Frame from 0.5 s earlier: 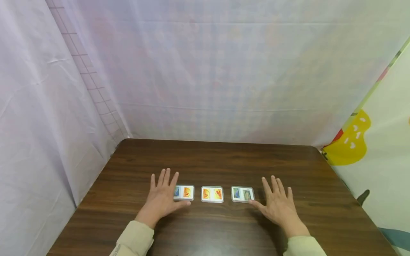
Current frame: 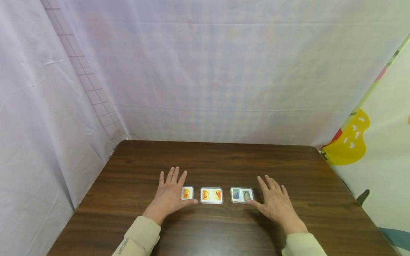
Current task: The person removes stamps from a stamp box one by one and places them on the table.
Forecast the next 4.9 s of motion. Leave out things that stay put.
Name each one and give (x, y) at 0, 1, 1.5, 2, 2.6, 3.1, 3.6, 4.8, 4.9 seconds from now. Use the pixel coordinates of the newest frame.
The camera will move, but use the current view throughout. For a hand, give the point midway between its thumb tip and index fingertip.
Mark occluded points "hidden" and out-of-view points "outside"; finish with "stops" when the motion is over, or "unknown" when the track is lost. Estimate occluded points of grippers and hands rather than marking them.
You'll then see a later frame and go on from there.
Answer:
left hand: (197, 184) (218, 186) (226, 188) (232, 191) (237, 191) stops
right hand: (257, 186) (253, 190) (251, 190) (251, 192) stops

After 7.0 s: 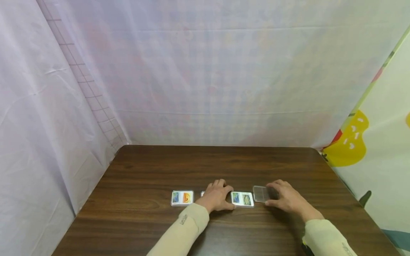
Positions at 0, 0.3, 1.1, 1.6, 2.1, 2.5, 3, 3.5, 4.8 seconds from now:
right hand: (270, 192) (274, 193) (276, 193) (277, 193) (275, 191) (266, 188) (258, 185) (256, 188) (253, 191)

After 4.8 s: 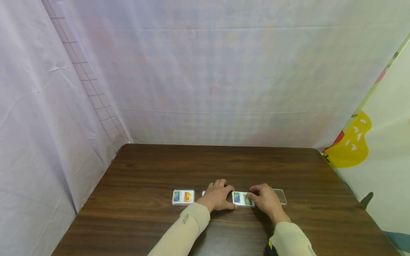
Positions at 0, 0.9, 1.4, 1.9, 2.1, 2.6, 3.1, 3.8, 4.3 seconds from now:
olive-green picture stamp: (248, 200) (248, 199) (248, 199) (248, 198) (249, 199) (250, 199) (252, 203) (252, 210) (252, 214)
right hand: (254, 191) (255, 191) (255, 191) (255, 190) (256, 190) (258, 191) (260, 196) (260, 201) (259, 204)

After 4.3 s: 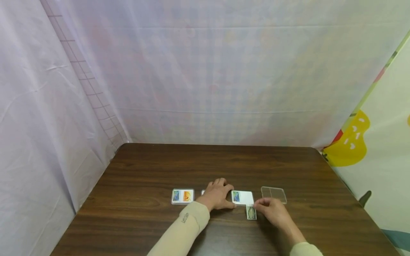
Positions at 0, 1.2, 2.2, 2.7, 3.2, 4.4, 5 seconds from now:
right hand: (259, 204) (258, 206) (255, 198) (252, 194) (249, 190) (244, 189) (245, 190)

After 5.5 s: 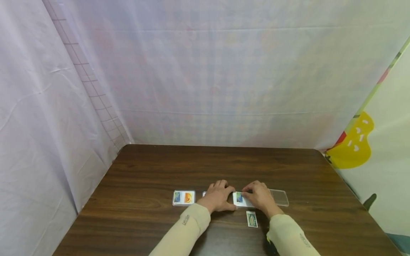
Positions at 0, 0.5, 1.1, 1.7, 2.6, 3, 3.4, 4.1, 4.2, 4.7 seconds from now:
blue landscape stamp: (239, 198) (239, 197) (240, 196) (240, 195) (240, 195) (241, 201) (242, 209) (241, 216) stops
right hand: (248, 192) (248, 191) (249, 191) (249, 190) (251, 191) (251, 197) (251, 203) (249, 209) stops

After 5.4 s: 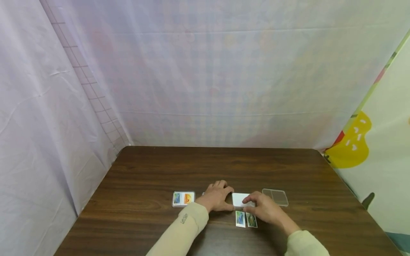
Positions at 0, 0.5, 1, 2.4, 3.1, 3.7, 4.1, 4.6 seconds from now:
clear plastic stamp box lid: (275, 198) (275, 198) (275, 198) (275, 198) (275, 198) (275, 198) (275, 196) (266, 194)
right hand: (248, 205) (250, 202) (254, 198) (279, 193) (282, 194) (281, 196) (280, 195) (273, 192)

